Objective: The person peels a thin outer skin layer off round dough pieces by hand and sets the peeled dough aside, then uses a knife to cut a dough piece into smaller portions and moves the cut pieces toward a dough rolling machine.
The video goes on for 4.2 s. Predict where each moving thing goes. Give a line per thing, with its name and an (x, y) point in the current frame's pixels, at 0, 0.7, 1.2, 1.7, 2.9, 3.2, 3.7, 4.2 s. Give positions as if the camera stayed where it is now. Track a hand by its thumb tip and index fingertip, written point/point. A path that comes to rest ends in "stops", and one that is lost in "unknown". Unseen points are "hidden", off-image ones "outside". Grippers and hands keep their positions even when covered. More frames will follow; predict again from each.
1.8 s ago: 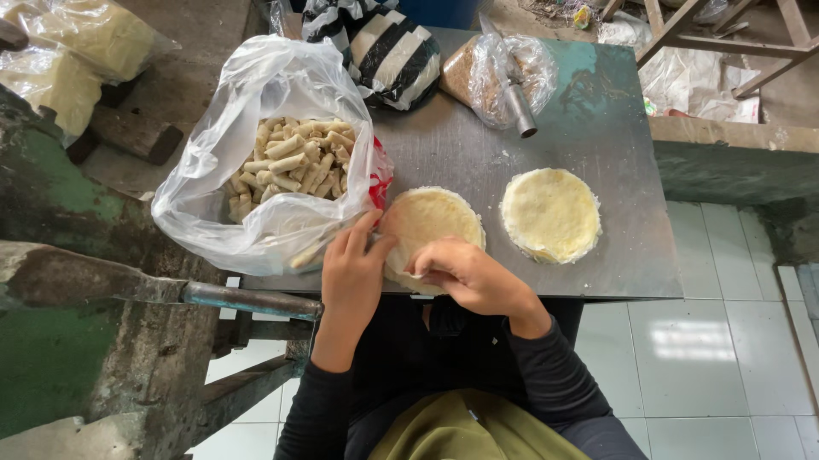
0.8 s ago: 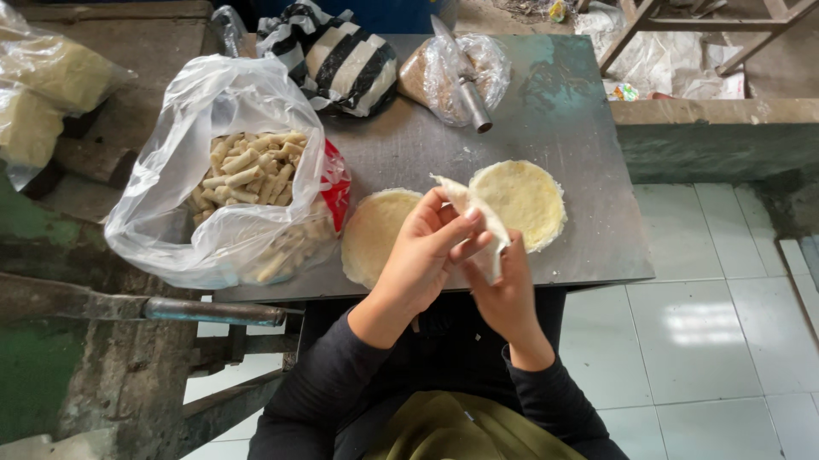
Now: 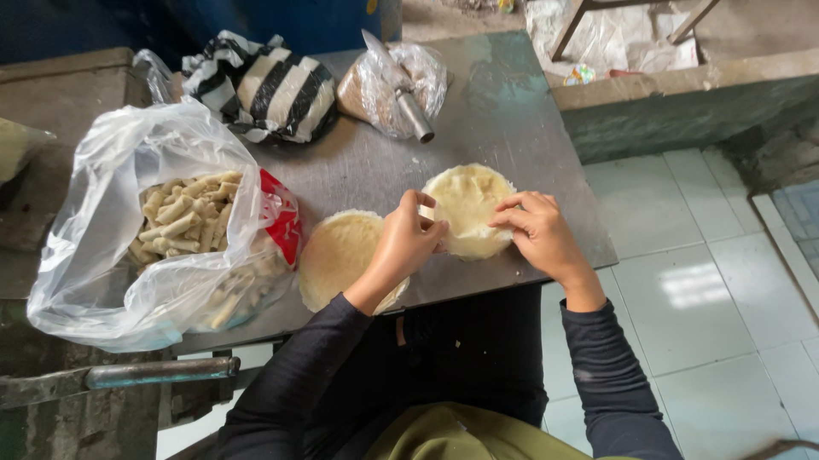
thin round dough wrapper: (468, 208) (460, 229) (500, 215) (485, 216) (468, 229) stops
left hand: (442, 223)/(430, 206) (446, 234)/(451, 222) (496, 192)/(509, 171) (465, 182)/(461, 174) (364, 265)/(359, 250) (337, 319)/(331, 300) (394, 336)/(386, 309) (395, 341)/(390, 310)
right hand: (513, 229)/(491, 223) (460, 200)/(440, 184) (512, 210)/(507, 183) (520, 193)/(517, 188) (412, 285)/(403, 274) (384, 289)/(378, 286) (392, 293)/(388, 291) (373, 266)/(358, 268)

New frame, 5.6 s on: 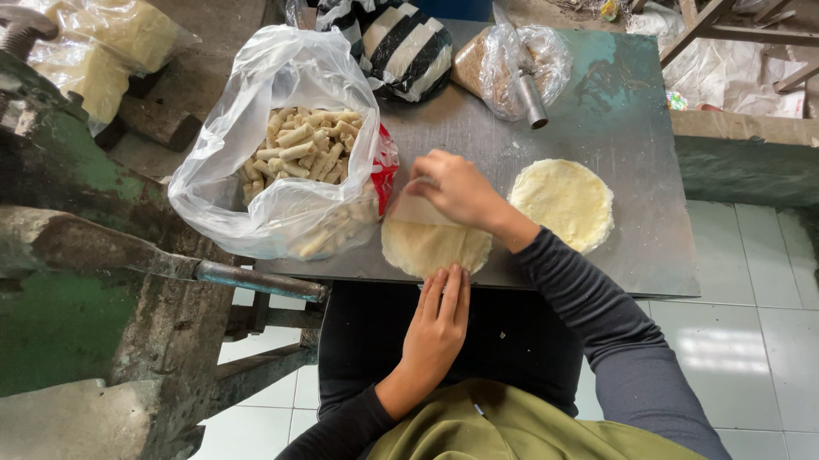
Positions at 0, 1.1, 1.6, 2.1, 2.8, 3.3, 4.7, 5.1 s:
thin round dough wrapper: (422, 211) (620, 176) (573, 201) stops
thin round dough wrapper: hidden hidden hidden hidden (438, 228) (414, 216) (500, 223) (510, 245)
left hand: (456, 309)/(460, 272) (605, 162)/(602, 142) (542, 219)/(550, 220) (506, 242)/(523, 223) (454, 295)/(458, 271) (467, 302)/(461, 258) (434, 233)/(490, 203) (499, 260)/(501, 230)
right hand: (410, 191)/(418, 184) (654, 139)/(654, 141) (610, 240)/(596, 236) (622, 245)/(595, 235) (461, 247)/(454, 241) (426, 217)/(428, 208) (532, 246)/(558, 218) (569, 249)/(565, 233)

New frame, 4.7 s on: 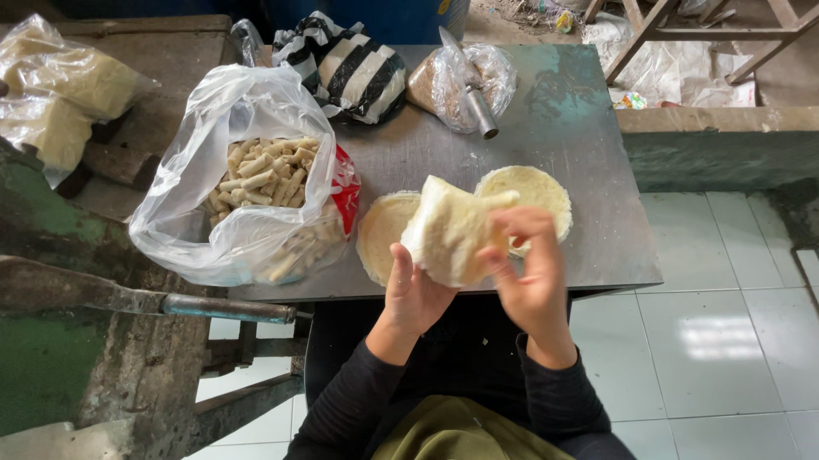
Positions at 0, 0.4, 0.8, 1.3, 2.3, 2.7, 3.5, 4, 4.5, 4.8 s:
thin round dough wrapper: (453, 233) (473, 252) (488, 254) (469, 266) (492, 258) (512, 247) (575, 257) (609, 231) (571, 172) (533, 218)
thin round dough wrapper: hidden hidden hidden hidden (453, 259) (447, 235) (470, 265) (474, 228) (452, 240) (441, 245)
left hand: (393, 247)/(446, 215) (460, 267)/(461, 238) (483, 280)/(472, 250) (457, 262)/(460, 253) (469, 257)/(467, 244) (412, 231)/(417, 227) (521, 246)/(539, 182) (571, 219)/(592, 174) (533, 172)/(530, 165) (504, 196)/(498, 195)
right hand: (481, 251)/(501, 223) (521, 250)/(516, 236) (500, 267)/(488, 250) (479, 261)/(479, 245) (489, 262)/(492, 236) (546, 226)/(536, 237) (593, 214)/(580, 216) (604, 179)/(591, 183) (601, 176)/(599, 171) (549, 185)/(546, 185)

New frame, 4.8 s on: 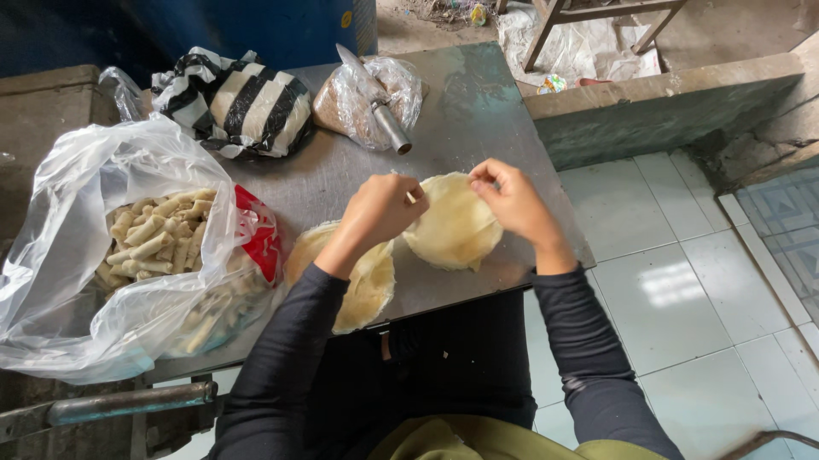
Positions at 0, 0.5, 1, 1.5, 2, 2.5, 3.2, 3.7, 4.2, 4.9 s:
thin round dough wrapper: (453, 220) (449, 222) (459, 244) (459, 244) hidden hidden hidden hidden hidden hidden
thin round dough wrapper: (371, 263) (411, 206) (429, 248) (448, 164) (450, 219) (444, 227) stops
left hand: (425, 200)/(420, 199) (423, 204)/(403, 200) (464, 200)/(451, 191) (437, 196)/(439, 195) (425, 256)/(427, 258) (368, 276)/(359, 257) (345, 312)/(342, 309) (320, 257)/(315, 246) (332, 266)/(311, 256) (326, 266)/(324, 262)
right hand: (470, 180)/(468, 180) (463, 189)/(472, 187) (459, 252)/(445, 206) (498, 194)/(487, 194) (499, 244)/(482, 246) (498, 238)/(477, 228) (374, 309)/(362, 292) (357, 250)/(350, 233) (355, 247)/(362, 230) (354, 259)/(337, 238)

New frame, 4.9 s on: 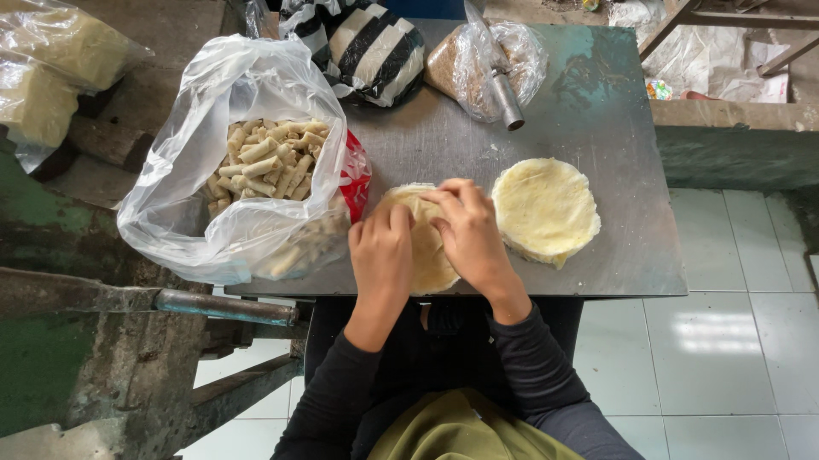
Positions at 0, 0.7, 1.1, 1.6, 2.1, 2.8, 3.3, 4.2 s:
thin round dough wrapper: (422, 236) (447, 274) (568, 352) (603, 249) (589, 212) (551, 214) (542, 215) (542, 213)
left hand: (404, 223)/(403, 218) (386, 234)/(396, 222) (433, 241)/(418, 220) (578, 238)/(597, 208) (593, 178)/(598, 168) (537, 176)/(530, 176) (522, 170)/(510, 173) (378, 286)/(368, 273)
right hand: (436, 222)/(426, 196) (485, 290)/(467, 287) (595, 332)/(575, 318) (625, 223)/(619, 211) (624, 195)/(626, 191) (576, 186)/(577, 182) (568, 182)/(577, 176) (438, 289)/(435, 280)

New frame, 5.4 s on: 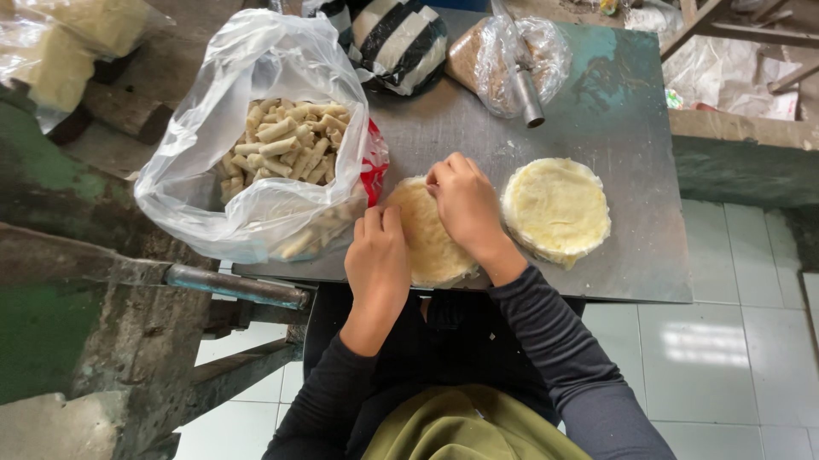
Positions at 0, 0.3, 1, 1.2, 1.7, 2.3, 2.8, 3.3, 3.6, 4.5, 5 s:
stack of round dough wrappers: (427, 234) (424, 234) (443, 244) (454, 251) (437, 206) (409, 207) (417, 221) stops
thin round dough wrapper: hidden hidden hidden hidden (444, 257) (631, 345) (602, 271) (615, 197) (555, 211) stops
left hand: (398, 233)/(394, 210) (392, 223)/(395, 184) (446, 248)/(438, 223) (455, 268)/(457, 236) (387, 182)/(423, 184) (369, 180)/(397, 172) (574, 309)/(572, 225) (604, 170)/(602, 161) (544, 175)/(533, 176) (417, 264)/(411, 251) (397, 263)/(377, 251)
right hand: (431, 186)/(433, 184) (442, 210)/(430, 202) (446, 278)/(442, 276) (446, 289)/(444, 288) (464, 294)/(457, 293) (667, 272)/(668, 278) (624, 232)/(632, 223) (674, 184)/(668, 185) (587, 176)/(591, 179) (479, 251)/(470, 240) (428, 257)/(426, 252)

